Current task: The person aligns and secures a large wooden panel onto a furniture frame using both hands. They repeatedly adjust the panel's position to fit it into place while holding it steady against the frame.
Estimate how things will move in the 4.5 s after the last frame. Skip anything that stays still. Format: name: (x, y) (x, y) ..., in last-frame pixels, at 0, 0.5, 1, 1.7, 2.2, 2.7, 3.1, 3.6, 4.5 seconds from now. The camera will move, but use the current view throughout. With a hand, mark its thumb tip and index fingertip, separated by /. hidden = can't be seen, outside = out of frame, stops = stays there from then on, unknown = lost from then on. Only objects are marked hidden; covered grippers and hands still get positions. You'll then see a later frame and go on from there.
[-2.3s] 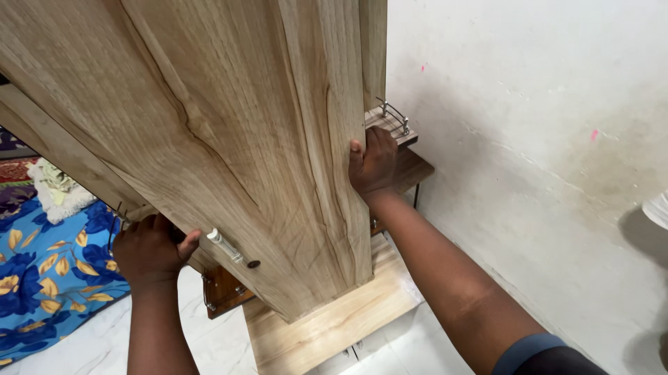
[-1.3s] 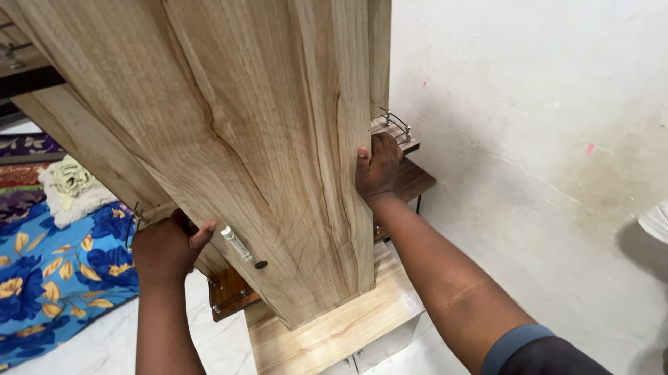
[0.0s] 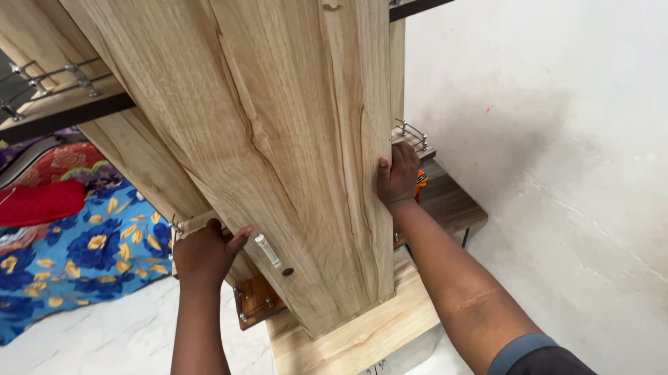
tall light wooden cabinet with side shelves: (297, 179) (295, 181) (285, 173) (294, 179) (302, 184) (301, 182) stops
left hand: (252, 231)/(218, 238) (246, 232)/(218, 236) (238, 232)/(211, 238) (240, 228)/(212, 233) (243, 227)/(214, 229) (244, 229)/(216, 237) (245, 227)/(216, 234) (249, 230)/(218, 239) (253, 228)/(219, 242)

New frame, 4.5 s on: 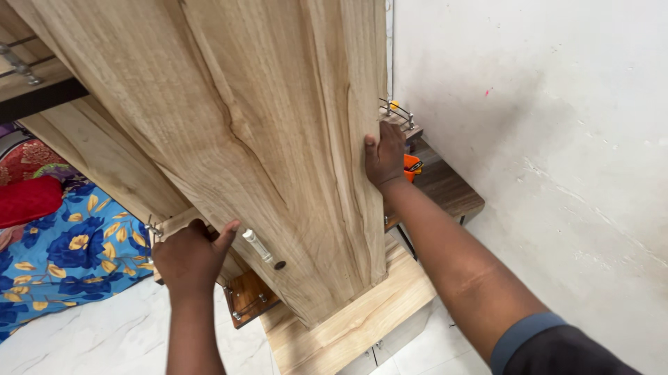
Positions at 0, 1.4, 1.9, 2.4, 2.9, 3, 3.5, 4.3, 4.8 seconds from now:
left hand: (241, 223)/(205, 239) (233, 230)/(202, 234) (227, 225)/(198, 223) (228, 222)/(201, 215) (226, 223)/(200, 229) (228, 221)/(201, 227) (229, 222)/(202, 234) stops
right hand: (367, 136)/(369, 130) (367, 140)/(370, 136) (365, 145)/(372, 143) (369, 146)/(377, 143) (370, 146)/(385, 130) (371, 145)/(385, 129) (369, 148)/(382, 133) (370, 145)/(377, 131) (367, 142)/(374, 127)

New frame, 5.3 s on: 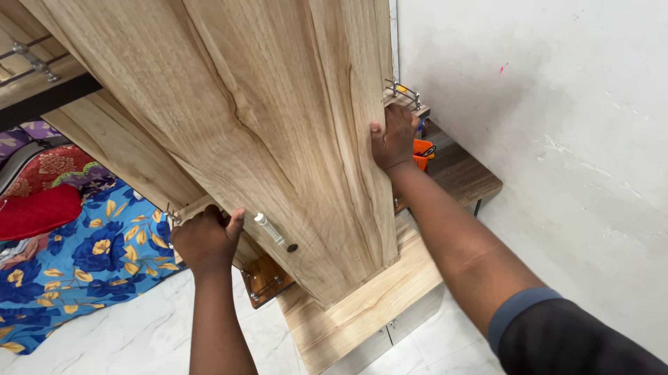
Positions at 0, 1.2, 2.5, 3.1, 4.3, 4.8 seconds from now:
left hand: (247, 209)/(220, 224) (240, 206)/(214, 220) (228, 204)/(203, 211) (233, 210)/(205, 222) (236, 210)/(213, 217) (240, 209)/(213, 223)
right hand: (372, 122)/(378, 112) (371, 124)/(377, 120) (370, 131)/(382, 125) (377, 134)/(389, 117) stops

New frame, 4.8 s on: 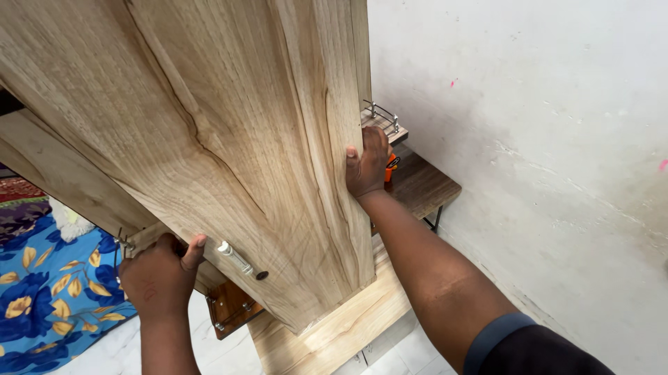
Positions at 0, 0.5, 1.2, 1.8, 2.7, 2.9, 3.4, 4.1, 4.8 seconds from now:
left hand: (208, 237)/(178, 254) (211, 236)/(182, 258) (217, 233)/(185, 260) (209, 238)/(187, 258) (211, 243)/(176, 252) (213, 245)/(176, 252) (211, 239)/(176, 245) (206, 239)/(171, 248) (203, 239)/(168, 241)
right hand: (349, 148)/(358, 130) (350, 146)/(361, 125) (346, 138)/(349, 124) (337, 140)/(340, 128) (340, 140)/(346, 134) (340, 143)/(347, 137) (340, 142)/(349, 139) (343, 146)/(351, 138) (342, 152)/(355, 146)

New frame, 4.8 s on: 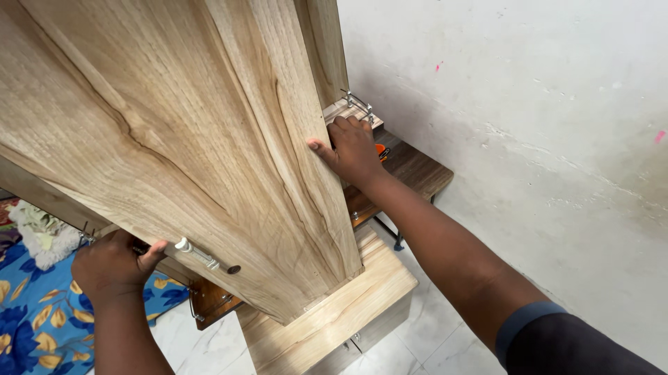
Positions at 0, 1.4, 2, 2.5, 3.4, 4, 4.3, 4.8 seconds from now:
left hand: (174, 239)/(139, 243) (174, 238)/(147, 246) (182, 237)/(149, 252) (184, 237)/(150, 252) (184, 237)/(152, 256) (184, 237)/(150, 256) (186, 243)/(154, 260) (184, 240)/(147, 255)
right hand: (309, 143)/(326, 137) (318, 134)/(324, 140) (322, 129)/(330, 134) (323, 128)/(329, 133) (320, 122)/(324, 125) (318, 121)/(322, 124) (317, 123)/(322, 126) (315, 124)/(321, 118)

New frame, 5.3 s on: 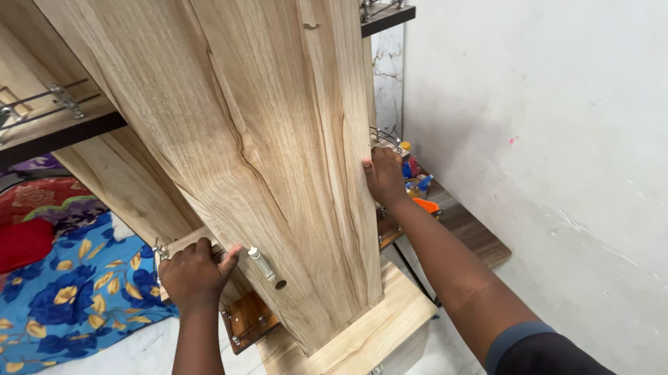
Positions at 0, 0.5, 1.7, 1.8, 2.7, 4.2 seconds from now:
left hand: (241, 247)/(208, 259) (236, 247)/(204, 260) (237, 245)/(205, 256) (237, 245)/(204, 254) (234, 241)/(204, 255) (233, 242)/(202, 246)
right hand: (364, 161)/(369, 159) (362, 164)/(367, 161) (362, 160)/(368, 161) (362, 159)/(366, 158) (348, 200)/(368, 158) (372, 173)/(373, 170)

